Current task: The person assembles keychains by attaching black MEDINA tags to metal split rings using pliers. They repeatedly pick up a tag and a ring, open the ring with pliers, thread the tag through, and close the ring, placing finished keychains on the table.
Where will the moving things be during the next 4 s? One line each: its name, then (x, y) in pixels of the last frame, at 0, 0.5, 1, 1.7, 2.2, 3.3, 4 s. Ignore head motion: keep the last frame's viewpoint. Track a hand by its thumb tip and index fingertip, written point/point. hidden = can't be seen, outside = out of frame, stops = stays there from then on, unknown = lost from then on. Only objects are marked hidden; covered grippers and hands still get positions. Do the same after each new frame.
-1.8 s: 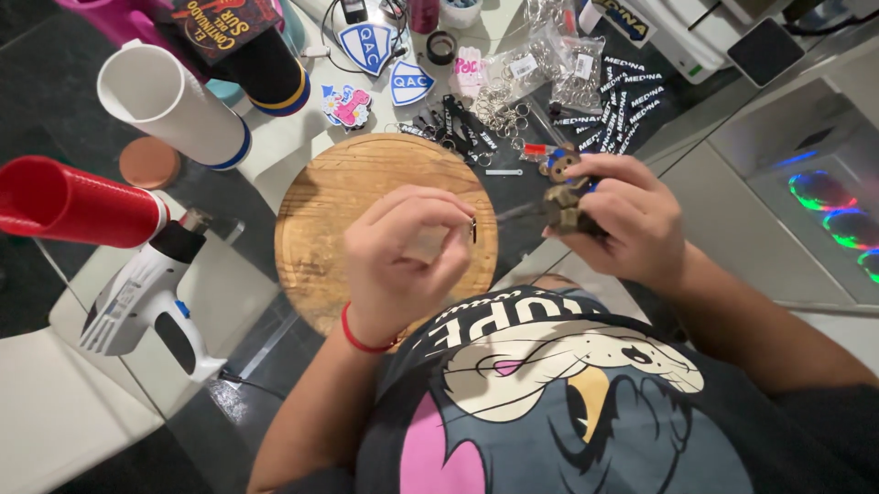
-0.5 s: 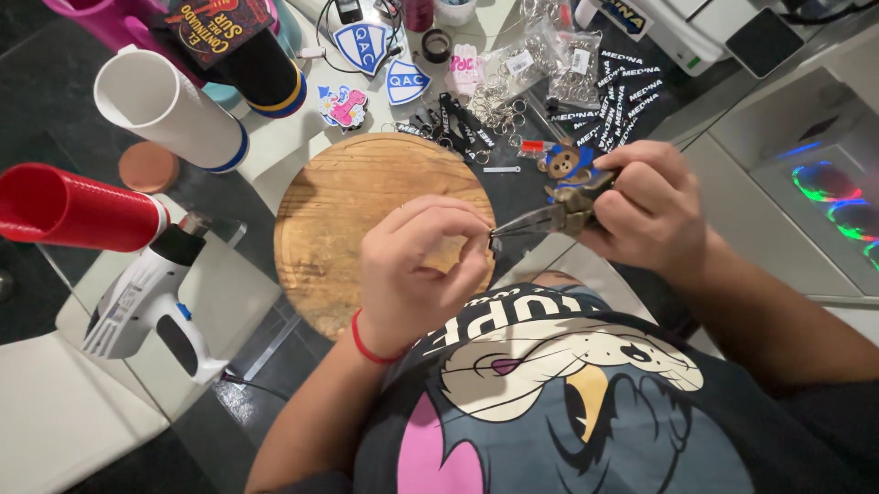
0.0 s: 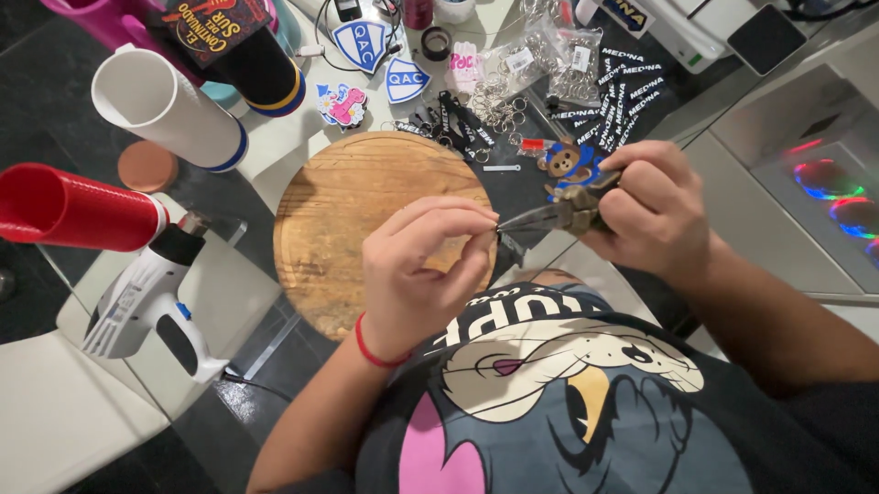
needle-nose pliers: (571, 213) (566, 212) (559, 214) (572, 200) (535, 184) (643, 214) (645, 205)
black MEDINA tag: (510, 246) (497, 232) (500, 239) (495, 223) (498, 226) hidden hidden
left hand: (482, 227)/(496, 231) (471, 220)/(487, 223) (465, 213)/(481, 218) (464, 196)/(465, 194) (484, 206)/(485, 204) (502, 140)/(508, 116) (482, 129)/(482, 123)
right hand: (570, 205)/(610, 214) (557, 210)/(603, 216) (538, 221)/(588, 230) (538, 209)/(568, 220) (498, 248)/(534, 231) (591, 236)/(604, 252) (593, 229)/(607, 244)

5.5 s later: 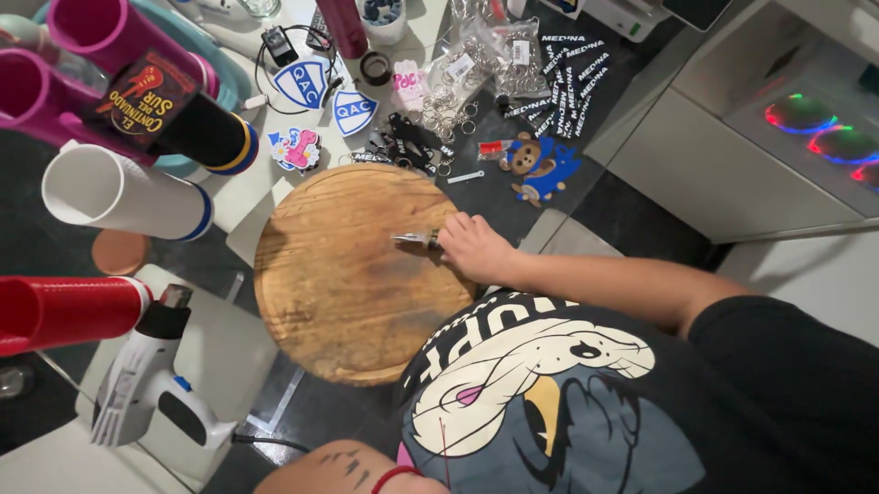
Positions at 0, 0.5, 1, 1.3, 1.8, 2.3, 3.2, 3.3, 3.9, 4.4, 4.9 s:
right hand: (443, 255)/(450, 238) (476, 203)/(485, 191) (476, 136)/(476, 113) (478, 125)/(476, 118) (481, 111)/(482, 116) (464, 117)/(461, 115) (486, 98)/(483, 104) (483, 104)/(479, 109) (479, 115)/(477, 120) (477, 101)/(479, 104) (474, 112)/(487, 121)

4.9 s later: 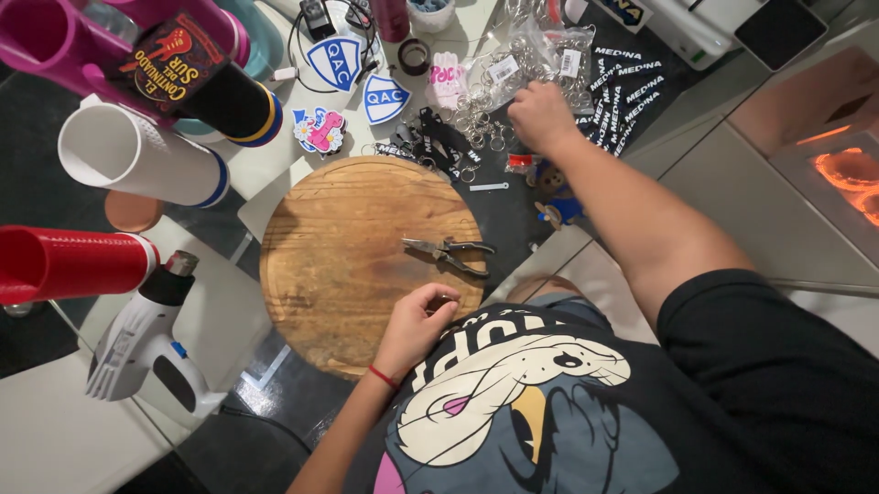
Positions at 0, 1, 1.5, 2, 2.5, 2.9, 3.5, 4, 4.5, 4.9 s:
small metal jump ring: hidden hidden (450, 249) (452, 270) (467, 271) (464, 277) (462, 296) (457, 306) stops
left hand: (454, 305)/(461, 300) (447, 246)/(457, 241) (451, 254)/(448, 247) (453, 273)/(452, 268) (444, 279)/(439, 255) (427, 273)/(396, 220) (438, 272)/(418, 247) (442, 293)/(404, 241) (427, 291)/(421, 267) (437, 306)/(424, 268)
right hand: (509, 117)/(521, 129) (456, 238)/(457, 233) (452, 252)/(449, 248) (450, 268)/(450, 273) (468, 265)/(474, 275) (465, 270)/(476, 281) (460, 285)/(472, 296) (454, 298)/(467, 308) (451, 304)/(465, 313) (477, 298)/(472, 305)

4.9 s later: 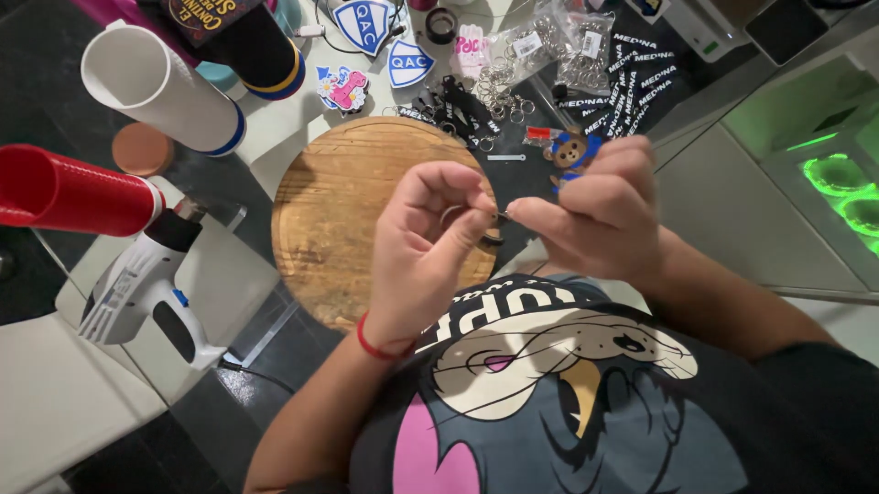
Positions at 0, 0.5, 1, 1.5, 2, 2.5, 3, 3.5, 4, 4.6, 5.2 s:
black MEDINA tag: hidden hidden hidden hidden hidden hidden (589, 116) (595, 69) (581, 146) (571, 161) (518, 170)
small metal jump ring: (501, 213) (519, 212) (513, 200) (506, 189) (483, 198) (478, 209) (487, 207) (492, 185) (507, 191) (499, 192) (491, 189)
left hand: (487, 211)/(474, 177) (508, 212)/(493, 178) (500, 206)/(503, 193) (492, 195)/(500, 196) (476, 197)/(477, 198) (470, 213)/(465, 216) (482, 207)/(477, 210) (488, 186)/(493, 186) (493, 189)/(498, 195) (491, 193)/(494, 197) (483, 190)/(484, 191)
right hand: (529, 201)/(519, 213) (546, 190)/(530, 204) (529, 183)/(527, 195) (513, 179)/(516, 194) (600, 101)/(602, 100) (591, 126)/(588, 111) (579, 128)/(585, 110) (601, 52)/(607, 54) (586, 133)/(620, 125) (560, 171)/(607, 145) (537, 137)/(521, 135)

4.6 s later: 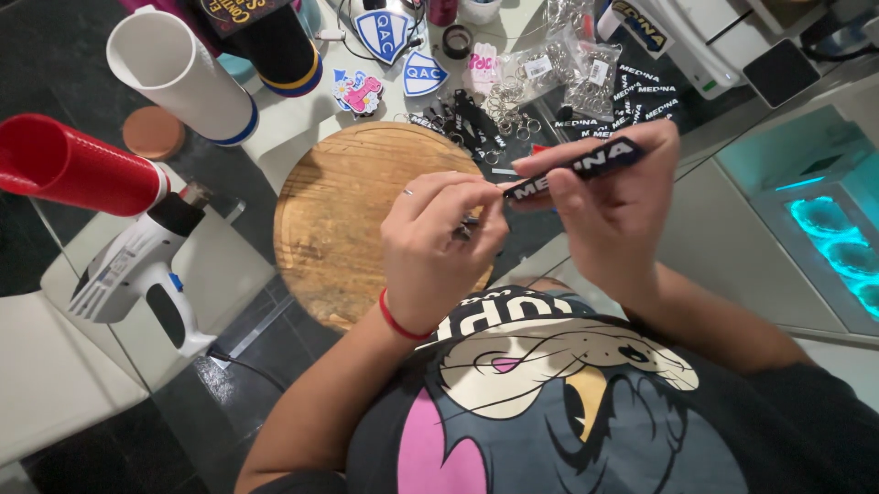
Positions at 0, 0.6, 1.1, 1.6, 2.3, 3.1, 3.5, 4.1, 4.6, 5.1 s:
black MEDINA tag: (573, 169) (521, 177) (564, 200) (570, 255) (563, 232) (544, 194) (544, 192) (541, 194) (531, 195) (539, 189)
metal split ring with chain: hidden hidden (490, 221) (495, 269) hidden hidden hidden hidden hidden hidden
small metal jump ring: (503, 193) (495, 190) (506, 222) hidden hidden hidden hidden hidden hidden hidden
left hand: (495, 194)/(498, 198) (488, 192)/(489, 192) (487, 216)/(482, 224) (503, 270)/(496, 275) (487, 232)/(484, 236) stops
right hand: (562, 176)/(606, 156) (541, 148)/(526, 145) (573, 201)/(560, 182) (595, 264)/(587, 244) (568, 260)/(560, 222) (558, 192)/(572, 143) (558, 202)/(611, 153) (557, 203)/(609, 152) (546, 204)/(598, 154) (555, 184)/(604, 144)

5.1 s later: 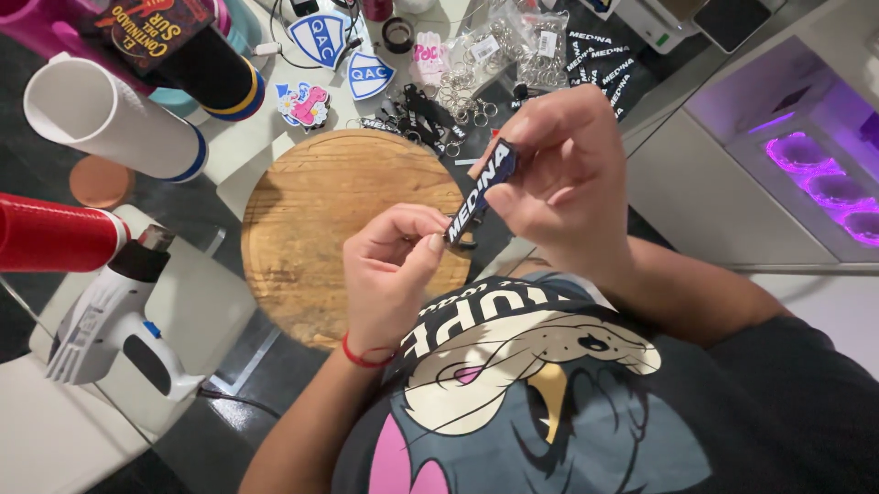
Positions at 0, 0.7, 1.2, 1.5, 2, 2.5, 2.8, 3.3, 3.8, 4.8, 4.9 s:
needle-nose pliers: (459, 242) (459, 242) (459, 242) (436, 226) (466, 188) (495, 201) (483, 200) (484, 202) (478, 219) (492, 224) (507, 214)
black MEDINA tag: (479, 191) (473, 187) (456, 195) (400, 234) (387, 238) (408, 256) (405, 259) (404, 258) (403, 264) (457, 209) (460, 196)
left hand: (439, 235)/(440, 238) (427, 229)/(426, 231) (408, 220)/(409, 224) (379, 220)/(378, 222) (373, 227)/(371, 231) (398, 243)/(399, 253) (395, 243)/(396, 254) (387, 243)/(391, 253) (375, 239)/(385, 253) (438, 206)/(431, 191) (430, 186)/(432, 178)
right hand: (489, 187)/(529, 138) (489, 175)/(530, 130) (483, 138)/(463, 146) (440, 239)/(451, 221) (466, 207)/(468, 195) (505, 215)/(515, 185) (500, 206)/(514, 185) (502, 203)/(515, 191) (490, 228)/(512, 214) (494, 240)/(503, 221) (501, 229)/(510, 222)

